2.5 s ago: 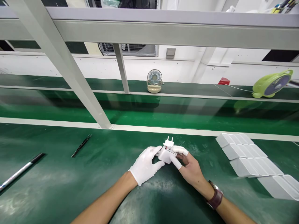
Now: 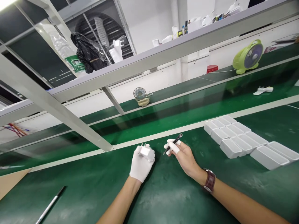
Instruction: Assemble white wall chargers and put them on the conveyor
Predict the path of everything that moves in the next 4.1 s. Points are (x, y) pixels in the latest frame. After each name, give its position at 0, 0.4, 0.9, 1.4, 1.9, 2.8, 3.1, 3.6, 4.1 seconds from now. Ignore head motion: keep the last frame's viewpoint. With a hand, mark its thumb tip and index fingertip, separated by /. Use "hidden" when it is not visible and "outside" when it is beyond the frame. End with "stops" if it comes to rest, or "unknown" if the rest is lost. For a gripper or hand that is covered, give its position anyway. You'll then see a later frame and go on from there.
white wall charger with plug cap: (146, 152) (144, 161) (144, 166) (147, 165) (145, 165) (145, 165) (146, 168) (148, 168) hidden
black tweezers: (173, 143) (160, 160) (162, 164) (160, 170) (156, 174) (159, 168) (159, 173) (159, 176) (160, 175)
left hand: (142, 144)/(149, 147) (137, 152)/(143, 154) (140, 156)/(146, 159) (143, 155)/(151, 154) (145, 159)/(151, 163) (138, 153)/(150, 155) (144, 155)/(149, 160) (146, 156)/(151, 158) unknown
right hand: (171, 143)/(168, 141) (159, 166)/(157, 160) (163, 169)/(160, 162) (162, 176)/(158, 171) (160, 181)/(157, 175) (162, 175)/(158, 169) (162, 178)/(155, 172) (162, 180)/(152, 172) (162, 179)/(152, 172)

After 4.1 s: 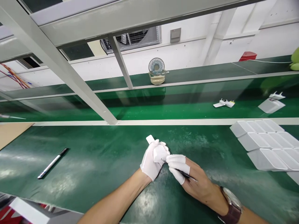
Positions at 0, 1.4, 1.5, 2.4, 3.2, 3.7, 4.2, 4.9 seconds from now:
white wall charger with plug cap: hidden (158, 154) (158, 154) (160, 155) (161, 156) (156, 151) (170, 155) (166, 154)
black tweezers: (182, 172) (187, 165) (186, 167) (183, 173) (182, 168) (190, 152) (181, 158) (176, 158)
circuit board wired to white plug cap: (225, 103) (225, 103) (225, 103) (225, 103) (225, 103) (225, 103) (225, 103) (142, 107)
right hand: (176, 171)/(169, 163) (176, 166)/(173, 161) (176, 167)/(171, 162) (176, 169)/(169, 166) (173, 167)/(168, 165) (180, 155)/(179, 147) (183, 153)/(170, 146) (181, 155)/(166, 148)

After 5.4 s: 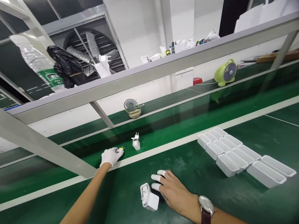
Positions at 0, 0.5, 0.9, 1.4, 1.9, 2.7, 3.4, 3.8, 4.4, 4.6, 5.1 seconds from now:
white wall charger with plug cap: (148, 197) (148, 197) (148, 197) (146, 193) (135, 196) (142, 199) (146, 200) (145, 204) stops
black tweezers: (164, 195) (163, 194) (164, 195) (164, 192) (164, 188) (164, 214) (165, 222) outside outside outside outside
circuit board wired to white plug cap: (144, 155) (172, 162) (178, 171) stops
right hand: (161, 192)/(154, 189) (162, 192)/(155, 189) (163, 190)/(155, 188) (164, 186)/(154, 178) (158, 192)/(156, 188) (158, 217)/(148, 211) (161, 221)/(147, 215) outside/(145, 219) outside outside outside

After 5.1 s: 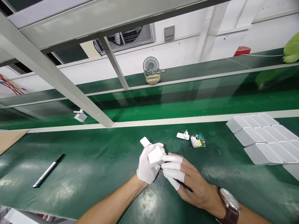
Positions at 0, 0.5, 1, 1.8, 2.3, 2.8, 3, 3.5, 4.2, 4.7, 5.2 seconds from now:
white wall charger with plug cap: (156, 156) (155, 159) (157, 159) (147, 149) (165, 158) (165, 160) (164, 160) (164, 160) (164, 160) (166, 162) (164, 157)
black tweezers: (179, 181) (179, 179) (177, 171) (182, 157) (181, 150) (182, 173) (170, 182) (96, 149) (86, 153) (85, 152) (84, 151)
left hand: (154, 145)/(162, 146) (154, 148)/(160, 148) (155, 148)/(159, 148) (142, 137)/(150, 140) (170, 171)/(166, 142) (159, 159)/(162, 161) (173, 183)/(178, 190) (99, 150)/(103, 149) (88, 150)/(86, 151) (95, 146)/(90, 141) (168, 164)/(169, 153)
right hand: (175, 178)/(163, 173) (171, 177)/(162, 175) (167, 174)/(162, 170) (174, 162)/(172, 149) (177, 153)/(173, 142) (181, 176)/(175, 171) (176, 189)/(168, 192) (165, 185)/(165, 168) (167, 172)/(168, 150) (166, 168)/(168, 147) (170, 166)/(166, 153)

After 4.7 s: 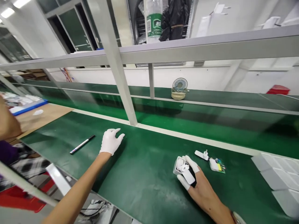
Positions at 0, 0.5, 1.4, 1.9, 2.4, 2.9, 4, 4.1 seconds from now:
white wall charger with plug cap: (182, 169) (183, 163) (179, 161) (178, 161) (178, 161) stops
left hand: (123, 134)/(120, 129) (185, 171)/(188, 162) (182, 166)/(181, 152) (182, 166)/(181, 155) (181, 167)/(179, 155) unknown
right hand: (182, 175)/(187, 156) (189, 173)/(188, 159) (190, 171)/(190, 163) (189, 169)/(190, 162) (190, 170)/(191, 162) (188, 183)/(186, 171) (189, 191)/(182, 179) (189, 191)/(181, 179)

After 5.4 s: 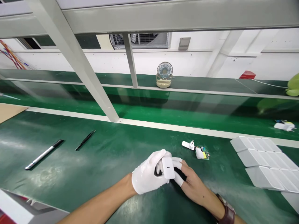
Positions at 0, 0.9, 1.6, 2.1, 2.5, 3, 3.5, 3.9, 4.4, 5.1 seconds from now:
white wall charger with plug cap: (168, 167) (169, 168) (167, 163) (164, 166) (162, 161) (168, 154) (166, 158) (167, 165) (167, 166) (166, 155)
left hand: (167, 173)/(163, 151) (168, 174)/(163, 153) (164, 165)/(165, 147) (169, 175)/(171, 149) (164, 156)/(163, 142) (148, 149)/(152, 135) (167, 170)/(159, 141) (170, 172)/(167, 152) (170, 173)/(169, 153) (165, 166)/(164, 147)
right hand: (173, 174)/(166, 164) (171, 176)/(165, 162) (174, 175)/(172, 162) (175, 171)/(168, 162) (169, 174)/(161, 165) (174, 166)/(168, 158) (172, 162)/(167, 153) (173, 162)/(165, 158) (173, 162)/(164, 159) (172, 164)/(170, 156)

